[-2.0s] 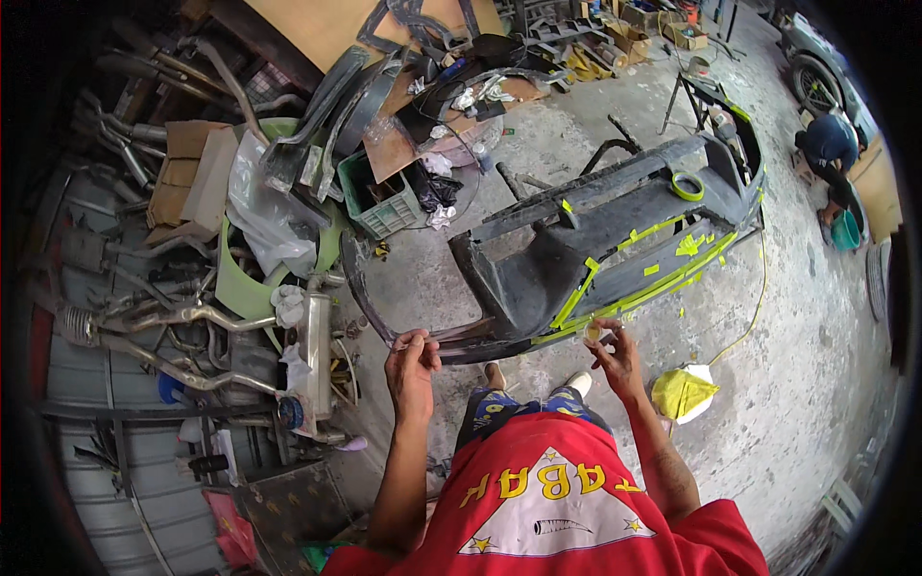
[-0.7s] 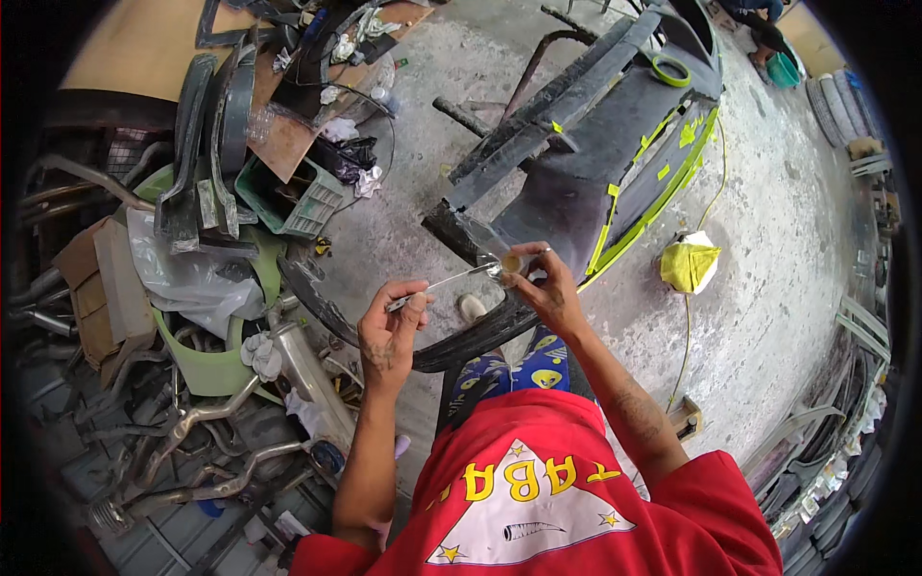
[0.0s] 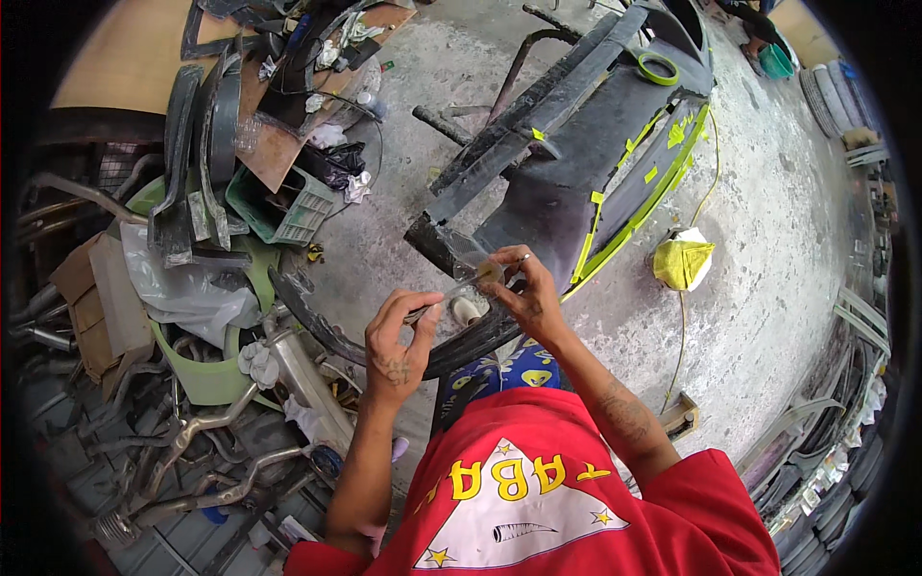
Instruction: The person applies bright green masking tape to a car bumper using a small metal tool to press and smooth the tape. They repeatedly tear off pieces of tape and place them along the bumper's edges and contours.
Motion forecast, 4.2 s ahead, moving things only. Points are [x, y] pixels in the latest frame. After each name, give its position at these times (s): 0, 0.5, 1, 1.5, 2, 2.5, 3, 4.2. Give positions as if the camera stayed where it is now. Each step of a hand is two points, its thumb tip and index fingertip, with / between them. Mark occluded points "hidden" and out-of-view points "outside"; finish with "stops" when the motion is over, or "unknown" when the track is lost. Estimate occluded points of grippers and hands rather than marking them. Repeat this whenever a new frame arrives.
thin flat metal tool: [447, 295] [415, 316] [390, 357] [383, 403] [575, 438] [715, 445] [765, 364] [684, 222]
small clear plastic cup: [488, 275] [464, 306] [433, 344] [446, 374] [608, 409] [723, 421] [765, 354] [718, 169]
left hand: [434, 310]/[435, 297] [395, 324]/[399, 317] [393, 354]/[398, 343] [398, 385]/[401, 373] [534, 415]/[547, 406] [667, 428]/[679, 420] [707, 356]/[718, 347] [652, 248]/[641, 239]
right hand: [484, 288]/[494, 262] [468, 307]/[475, 284] [460, 330]/[465, 306] [476, 352]/[486, 326] [592, 374]/[610, 355] [697, 398]/[708, 384] [732, 342]/[742, 330] [684, 194]/[678, 174]

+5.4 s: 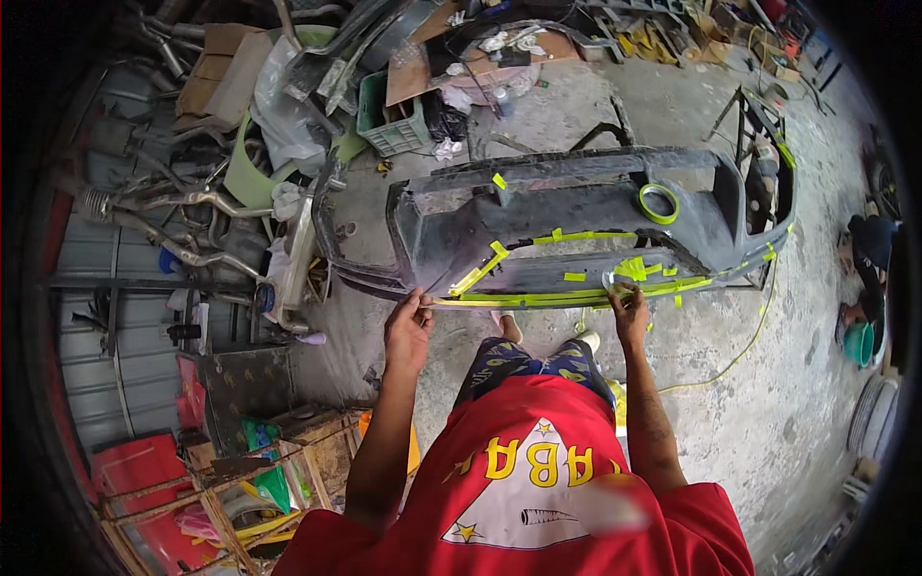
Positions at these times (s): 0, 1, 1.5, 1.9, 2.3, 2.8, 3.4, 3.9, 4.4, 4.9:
thin flat metal tool: [452, 301] [439, 240] [440, 234] [445, 235] [448, 233] [438, 235] stops
roll of bright green masking tape: [658, 203] [658, 203] [658, 203] [664, 206] [664, 252] [602, 278] [618, 294] stops
left hand: [412, 300]/[419, 292] [436, 251]/[436, 254] [441, 255]/[436, 258] [447, 258]/[442, 259] [449, 257]/[442, 258] [547, 285]/[549, 270] [580, 316]/[586, 301] [573, 312]/[579, 288] [571, 303]/[581, 287] [582, 313]/[581, 297]
right hand: [610, 294]/[622, 283] [640, 345]/[660, 334] [657, 291]/[679, 280] [667, 232]/[670, 216] [663, 279]/[667, 276] [588, 319]/[598, 309] [586, 333]/[599, 319] [586, 331]/[596, 319] [586, 332]/[592, 320] [591, 330]/[599, 316]

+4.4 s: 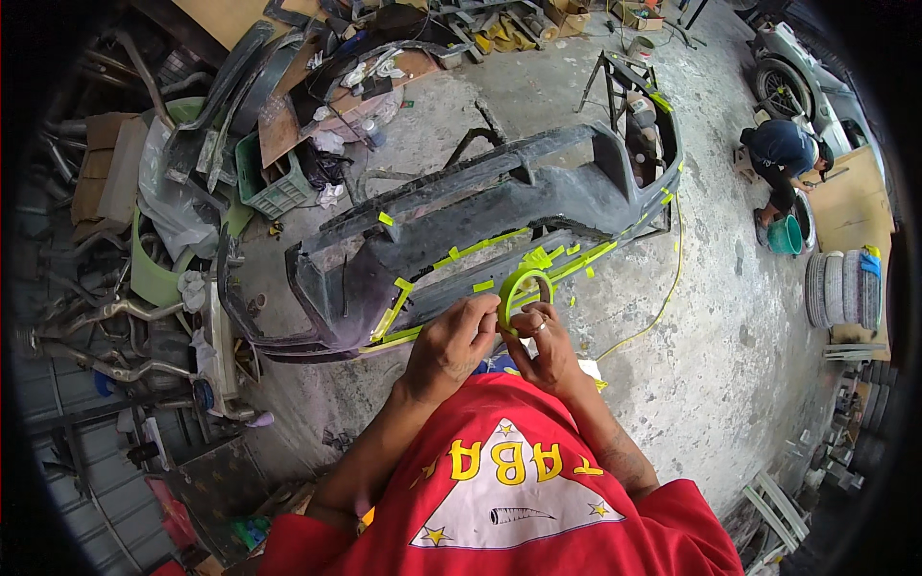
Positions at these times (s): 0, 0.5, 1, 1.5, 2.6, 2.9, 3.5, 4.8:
roll of bright green masking tape: [526, 301] [529, 301] [514, 345] [557, 330] [535, 195] stops
short strip of green tape: hidden hidden [496, 362] [391, 367] [412, 280] [449, 308] [448, 316] hidden
left hand: [487, 317]/[491, 301] [501, 323]/[495, 309] [491, 366]/[483, 364] [378, 373]/[373, 370] [397, 284]/[400, 288] [437, 302]/[443, 307] [437, 323]/[437, 316] [436, 284]/[431, 284]
right hand: [511, 336]/[513, 325] [515, 333]/[518, 319] [514, 372]/[518, 363] [572, 379]/[569, 377] [517, 220]/[520, 209] [455, 303]/[460, 312] [458, 309]/[463, 319] [450, 309]/[451, 276]

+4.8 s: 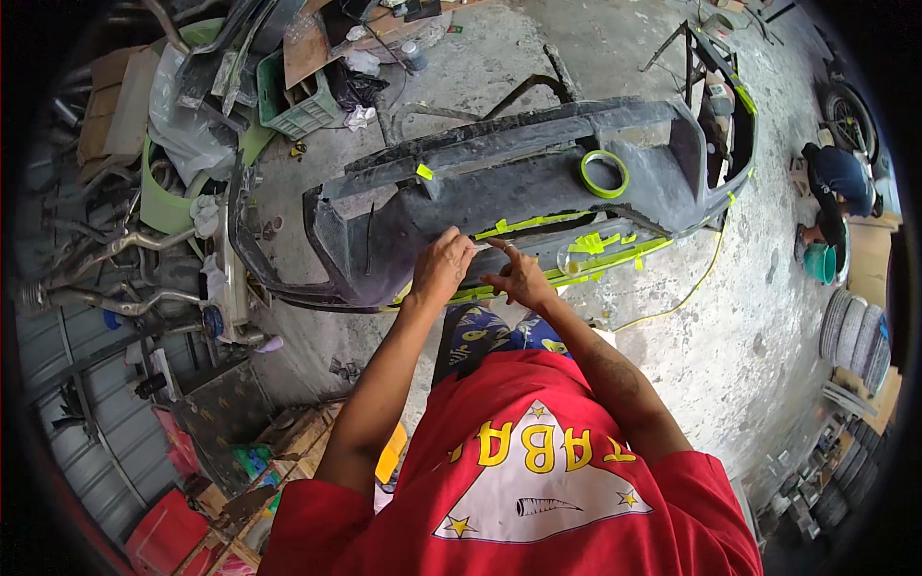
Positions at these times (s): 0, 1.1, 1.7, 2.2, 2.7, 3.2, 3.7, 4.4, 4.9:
left hand: [473, 252]/[468, 250] [474, 260]/[471, 253] [470, 259]/[468, 255] [469, 267]/[467, 263] [471, 268]/[469, 266] [472, 267]/[472, 263] [468, 252]/[466, 250] [465, 250]/[457, 249] [390, 259]/[383, 262]
right hand: [485, 280]/[490, 241] [475, 263]/[477, 253] [472, 264]/[476, 262] [477, 256]/[475, 267] [471, 248]/[473, 255] [478, 248]/[476, 252] [486, 254]/[478, 248] [481, 265]/[479, 248] [501, 275]/[500, 249]

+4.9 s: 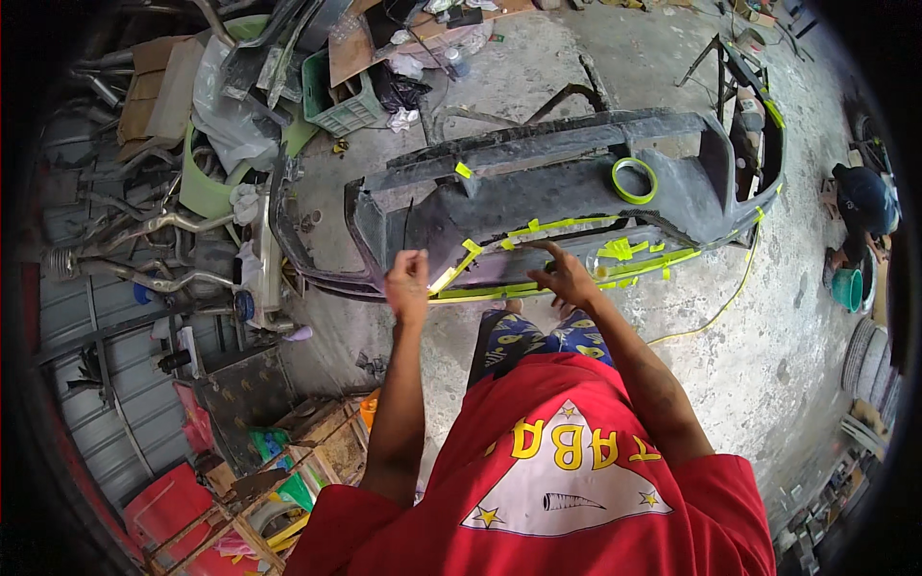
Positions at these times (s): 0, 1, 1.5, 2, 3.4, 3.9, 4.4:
thin flat metal tool: [406, 226] [386, 241] [379, 266] [591, 271] [495, 267] [483, 264] [484, 263]
left hand: [425, 252]/[419, 255] [384, 271]/[384, 268] [373, 296]/[373, 284] [550, 263]/[549, 260] [450, 264]/[465, 266] [443, 267]/[452, 268] [447, 265]/[453, 265]
right hand: [532, 275]/[532, 250] [593, 286]/[609, 265] [602, 292]/[609, 273] [606, 284]/[619, 263] [591, 268]/[599, 248] [613, 285]/[624, 269] [607, 279]/[618, 262]

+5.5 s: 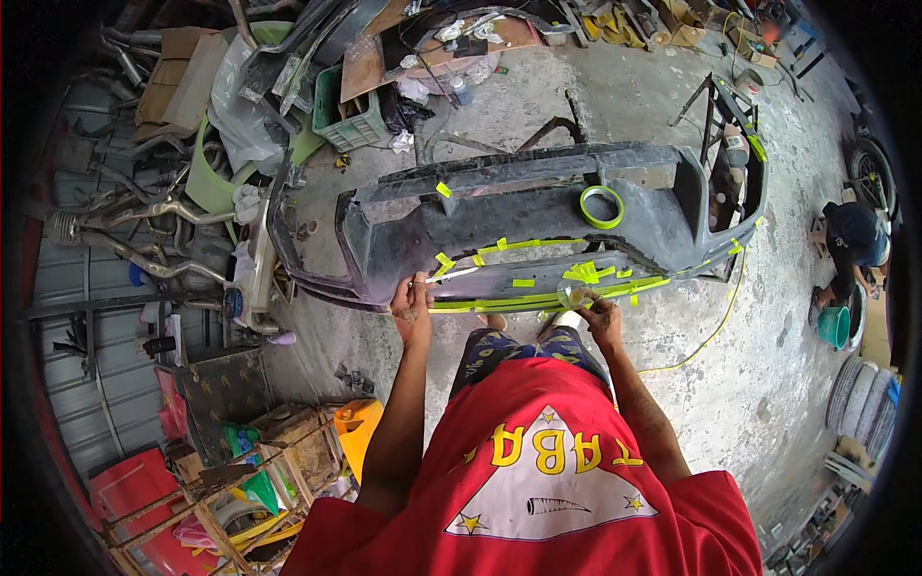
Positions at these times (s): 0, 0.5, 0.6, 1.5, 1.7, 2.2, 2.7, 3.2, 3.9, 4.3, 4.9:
thin flat metal tool: [452, 275] [453, 274] [452, 275] [452, 275] [450, 279] [484, 277] [471, 304] [387, 273] [388, 272] [433, 282] [444, 305]
left hand: [420, 275]/[425, 277] [421, 274]/[425, 275] [419, 275]/[424, 276] [419, 274]/[424, 275] [412, 277]/[419, 280] [441, 289]/[453, 286] [425, 298]/[427, 288] [378, 309]/[381, 298] [387, 313]/[391, 301] [428, 321]/[431, 311] [442, 341]/[443, 331]
right hand: [574, 309]/[580, 293] [573, 304]/[582, 287] [573, 305]/[581, 289] [583, 314]/[600, 294] [590, 326]/[608, 313] [567, 327]/[570, 321] [511, 307]/[517, 282] [484, 292]/[499, 265] [486, 295]/[493, 263] stops

